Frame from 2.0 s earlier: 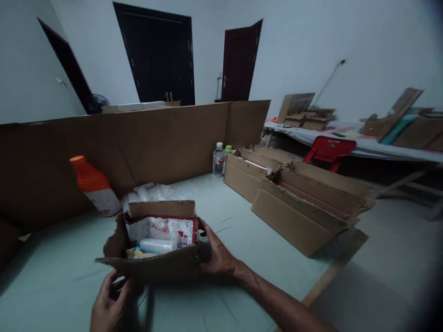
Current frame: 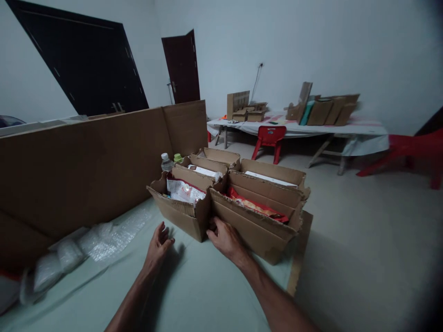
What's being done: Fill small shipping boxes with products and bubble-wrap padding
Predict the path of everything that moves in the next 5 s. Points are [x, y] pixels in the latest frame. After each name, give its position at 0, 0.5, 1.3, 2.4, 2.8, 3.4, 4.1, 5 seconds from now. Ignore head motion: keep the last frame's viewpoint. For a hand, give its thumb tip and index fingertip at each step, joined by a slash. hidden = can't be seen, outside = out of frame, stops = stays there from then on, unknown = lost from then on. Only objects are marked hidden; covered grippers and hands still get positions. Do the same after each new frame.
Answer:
clear bubble-wrap sheet: [133, 224] [133, 224] [133, 224] [133, 224] [133, 224] [133, 224] [125, 226] [128, 236]
left hand: [174, 236]/[166, 221] [176, 250]/[170, 232] outside/[169, 319] unknown
right hand: [210, 231]/[208, 225] [211, 231]/[210, 220] [207, 241]/[206, 236] unknown

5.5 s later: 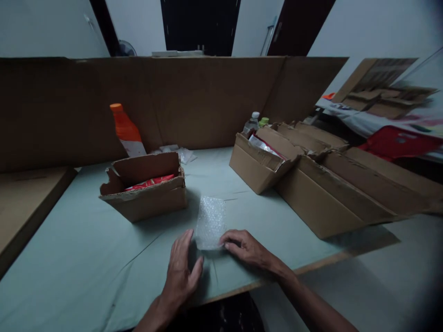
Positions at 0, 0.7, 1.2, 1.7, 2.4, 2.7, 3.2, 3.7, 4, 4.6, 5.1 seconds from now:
small cardboard box with red packets: [145, 187] [145, 187] [145, 187] [145, 187] [145, 187] [145, 187] [149, 185] [150, 188] [150, 188] [150, 187] [184, 202]
clear bubble-wrap sheet: [210, 222] [212, 228] [211, 230] [212, 240] [210, 249] [205, 250] [207, 198] [138, 187] [134, 189] [163, 218] [163, 218]
left hand: [198, 257]/[194, 231] [201, 252]/[207, 239] [200, 251]/[206, 239] [198, 235]/[199, 226] [199, 246]/[205, 232] [175, 226]/[180, 210] [139, 205]/[143, 197] [139, 211]/[144, 205] [139, 212]/[145, 205] [125, 214]/[106, 201] [154, 217]/[147, 204]
right hand: [226, 243]/[219, 248] [225, 246]/[219, 248] [222, 247]/[216, 246] [223, 234]/[218, 232] [217, 242]/[213, 237] [213, 245]/[212, 244] [219, 195]/[222, 196] [162, 184]/[164, 188] [159, 189]/[161, 192] [196, 193]/[195, 179] [220, 220]/[217, 200]

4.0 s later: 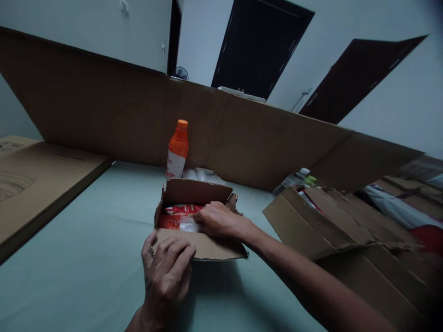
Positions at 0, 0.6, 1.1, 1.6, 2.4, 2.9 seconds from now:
small cardboard box with red packets: [197, 223] [197, 220] [236, 258] [226, 272] [203, 273] [201, 270]
clear bubble-wrap sheet: [190, 223] outside stops
left hand: [185, 253]/[196, 248] [163, 247]/[148, 222] [195, 265]/[184, 239] [188, 282]/[169, 253] [164, 305]/[145, 273] [167, 319]/[148, 289]
right hand: [202, 224]/[202, 228] [249, 249]/[248, 229] [273, 302]/[276, 273] [266, 320]/[270, 293] [254, 316]/[263, 274] [241, 306]/[241, 232]

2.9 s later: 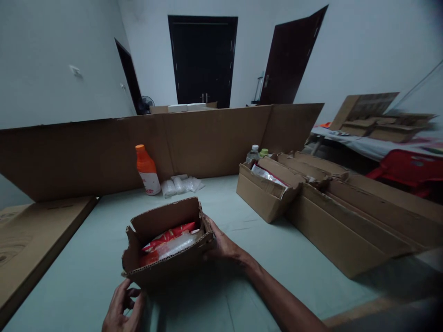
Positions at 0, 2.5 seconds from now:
small cardboard box with red packets: [168, 247] [251, 258]
right hand: [203, 261]/[201, 212] [284, 296]/[299, 249]

